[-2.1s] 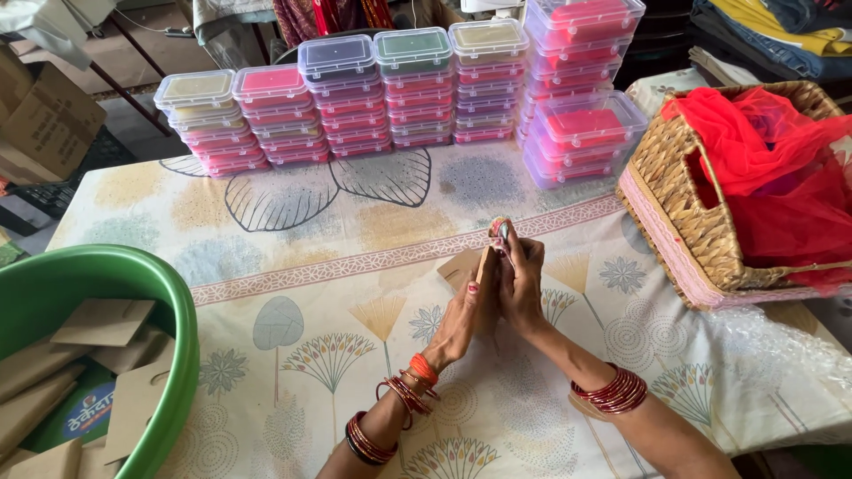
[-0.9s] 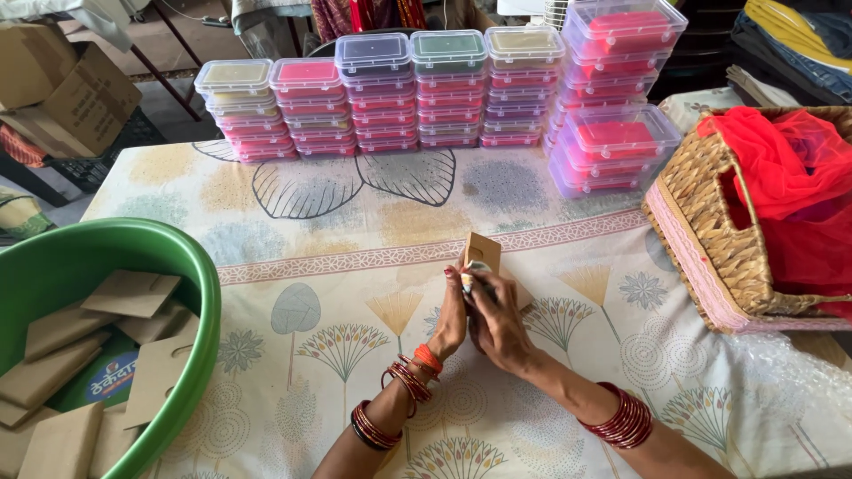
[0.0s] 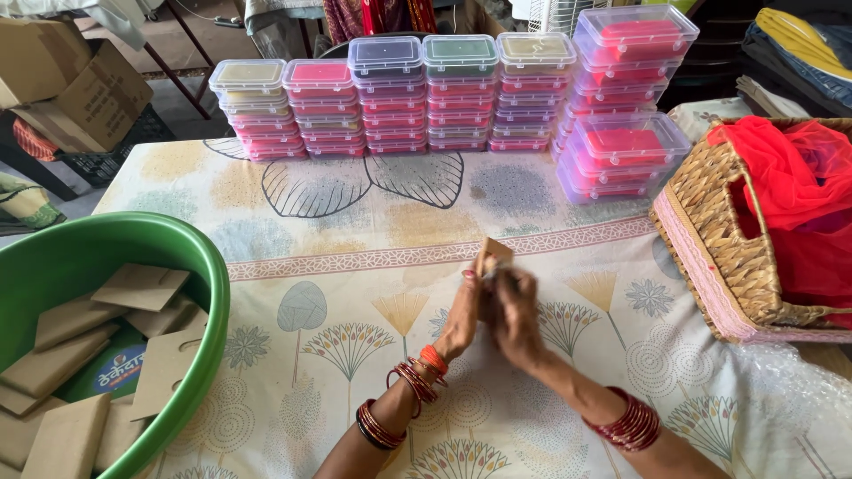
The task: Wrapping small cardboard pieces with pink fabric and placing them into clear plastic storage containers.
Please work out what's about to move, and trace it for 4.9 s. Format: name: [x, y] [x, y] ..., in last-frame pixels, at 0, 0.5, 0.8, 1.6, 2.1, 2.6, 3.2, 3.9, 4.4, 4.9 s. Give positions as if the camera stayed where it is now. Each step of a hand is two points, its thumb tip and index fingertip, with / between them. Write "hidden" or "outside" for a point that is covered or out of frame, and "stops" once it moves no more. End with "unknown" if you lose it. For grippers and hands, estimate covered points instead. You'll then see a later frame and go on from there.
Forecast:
brown cardboard piece: [491, 274] [490, 279] [497, 286] [491, 278] [489, 276] [501, 283] [490, 280] [467, 265] [471, 266] [478, 266]
small pale blue wiping cloth: [495, 270] [498, 264] [514, 252] [521, 261] [518, 267] [531, 250] [500, 224] [470, 266] [475, 267] [467, 273]
left hand: [470, 276]/[487, 259] [474, 274]/[491, 260] [480, 277]/[488, 258] [487, 287]/[466, 246] [482, 284]/[461, 247] [492, 281]/[478, 261] [470, 278]/[494, 278] [450, 268]/[483, 259] [455, 274]/[487, 263] [464, 278]/[492, 262]
right hand: [508, 280]/[499, 264] [514, 279]/[514, 261] [507, 283]/[509, 253] [529, 269]/[527, 257] [524, 279]/[522, 266] [531, 268]/[536, 254] [498, 253]/[504, 238] [476, 292]/[467, 269] [469, 303]/[459, 277] [471, 306]/[466, 272]

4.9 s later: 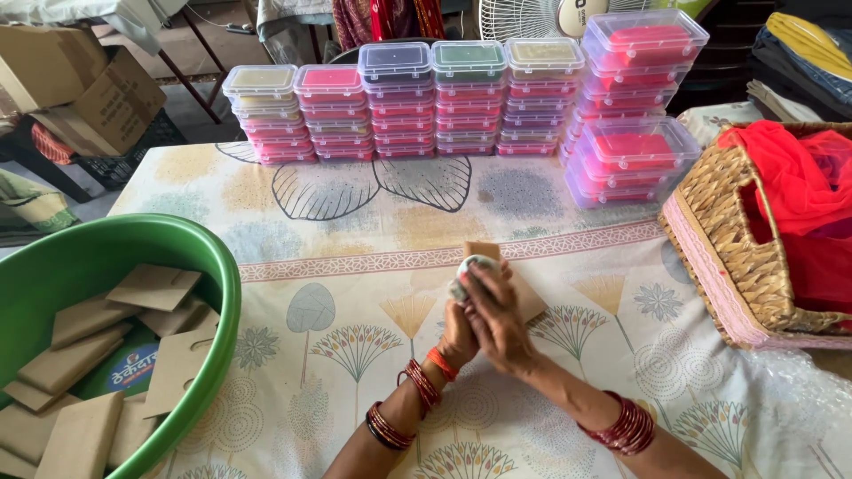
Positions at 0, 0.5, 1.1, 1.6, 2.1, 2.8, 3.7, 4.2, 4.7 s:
brown cardboard piece: [482, 267] [491, 270] [490, 291] [501, 299] [503, 304] [492, 284] [493, 307] [501, 282] [495, 278]
small pale blue wiping cloth: [471, 274] [476, 277] [502, 263] [513, 255] [516, 261] [477, 286] [497, 272] [490, 278] [484, 280]
left hand: [468, 279]/[497, 264] [464, 281]/[498, 266] [474, 280]/[501, 272] [482, 287]/[511, 279] [486, 289]/[515, 280] [483, 290]/[512, 282] [486, 293]/[512, 281] [478, 290]/[509, 277] [479, 287]/[510, 276]
right hand: [475, 307]/[470, 273] [481, 302]/[476, 274] [504, 284]/[497, 258] [511, 284]/[507, 256] [517, 287]/[510, 259] [491, 312]/[486, 285] [508, 300]/[505, 271] [502, 307]/[495, 280] [500, 309]/[492, 283]

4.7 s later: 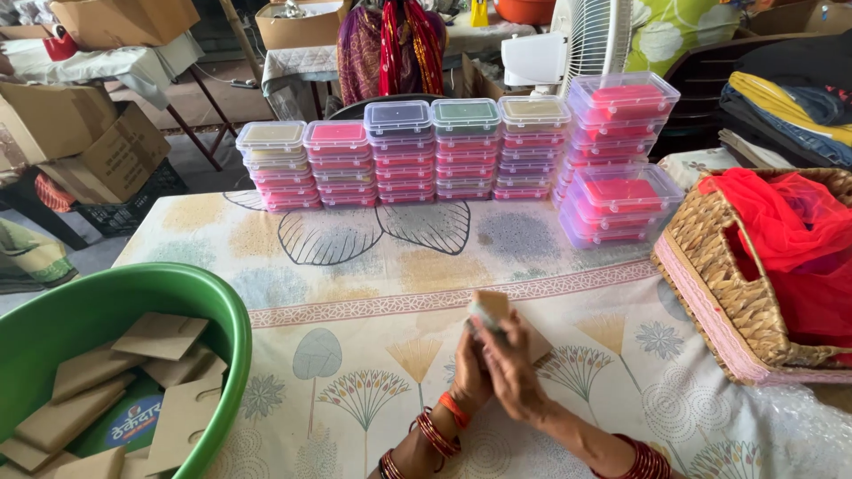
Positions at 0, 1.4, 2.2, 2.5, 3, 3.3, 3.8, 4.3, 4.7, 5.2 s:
brown cardboard piece: [491, 315] [507, 337] [496, 335] [489, 315] [479, 313] [488, 347] [499, 341] [503, 339] [494, 343] [494, 345]
small pale blue wiping cloth: [481, 317] [519, 295] [479, 318] [464, 329] [456, 330] [493, 311] [510, 297] [516, 290] [500, 303] [495, 308]
left hand: [476, 324]/[505, 313] [497, 333]/[514, 317] [462, 323]/[497, 319] [436, 311]/[488, 307] [430, 312]/[487, 308] [453, 319]/[497, 312] [478, 323]/[509, 313] [485, 327]/[510, 317] [478, 325]/[506, 315] [475, 325]/[505, 314]
right hand: [498, 346]/[489, 319] [534, 323]/[525, 297] [491, 351]/[473, 338] [491, 356]/[471, 346] [484, 361]/[459, 346] [507, 337]/[495, 310] [517, 333]/[510, 306] [517, 327]/[517, 300] [504, 334]/[493, 310] [505, 334]/[489, 308]

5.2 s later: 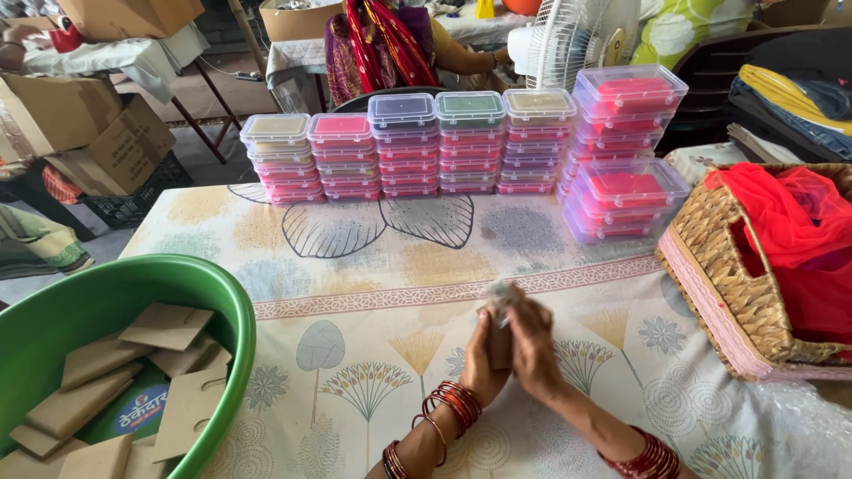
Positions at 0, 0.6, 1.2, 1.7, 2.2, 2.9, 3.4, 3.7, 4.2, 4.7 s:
brown cardboard piece: [499, 335] [503, 330] [500, 331] [501, 332] [505, 332] [493, 316] [492, 318] [503, 334] stops
small pale blue wiping cloth: [501, 298] [514, 283] [509, 279] [508, 280] [514, 279] [464, 315] [465, 312] [509, 282] [518, 280] [517, 271]
left hand: [480, 315]/[510, 304] [483, 315]/[509, 310] [483, 318]/[506, 311] [485, 320]/[508, 316] [487, 321]/[507, 313] [475, 337]/[485, 309] [471, 317]/[495, 303] [487, 319]/[510, 314] stops
right hand: [510, 324]/[494, 299] [521, 315]/[504, 294] [520, 318]/[514, 287] [522, 320]/[516, 290] [528, 321]/[521, 290] [486, 343]/[473, 314] [490, 344]/[471, 325] [524, 323]/[516, 293] [529, 318]/[522, 290] [526, 319]/[514, 289]

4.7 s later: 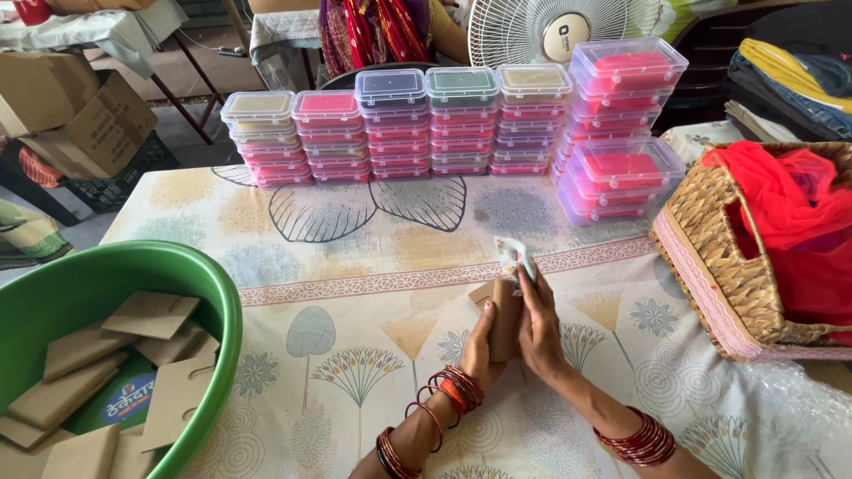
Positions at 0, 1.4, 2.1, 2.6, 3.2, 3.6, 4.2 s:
brown cardboard piece: [503, 321] [488, 301] [504, 321] [502, 323] stops
small pale blue wiping cloth: [515, 257] [468, 290] [519, 258] [512, 273] [507, 269] stops
left hand: [485, 304]/[509, 301] [469, 303]/[491, 283] [487, 308]/[506, 296] stops
right hand: [524, 305]/[512, 275] [487, 328]/[467, 306] [519, 302]/[511, 276] [519, 310]/[509, 288] [519, 309]/[510, 279] [514, 305]/[502, 278] [518, 307]/[509, 275]

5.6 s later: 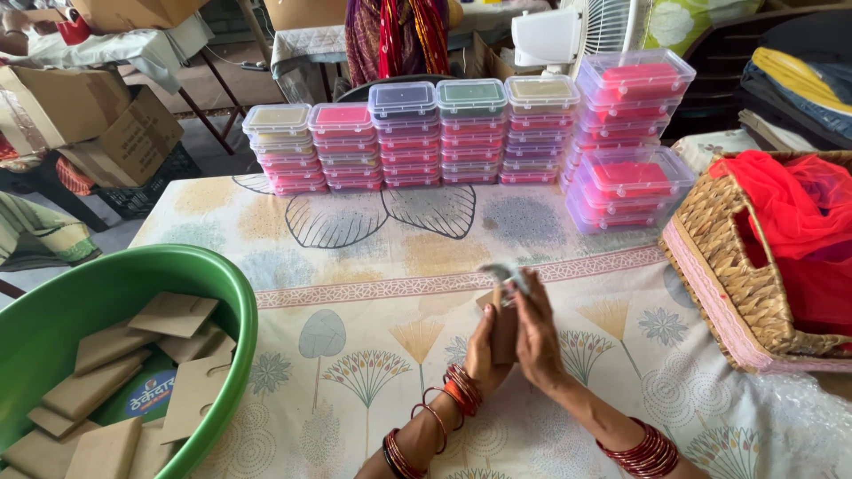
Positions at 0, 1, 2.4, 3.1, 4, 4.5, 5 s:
brown cardboard piece: [503, 326] [512, 330] [510, 333] [505, 333] [521, 329] stops
small pale blue wiping cloth: [506, 277] [517, 275] [516, 277] [514, 280] [533, 275] [524, 274] [543, 268]
right hand: [517, 312]/[500, 287] [528, 315]/[515, 288] [519, 317]/[504, 292] [530, 320]/[520, 290] [544, 312]/[535, 284] [539, 314]/[532, 284] [543, 314]/[542, 280]

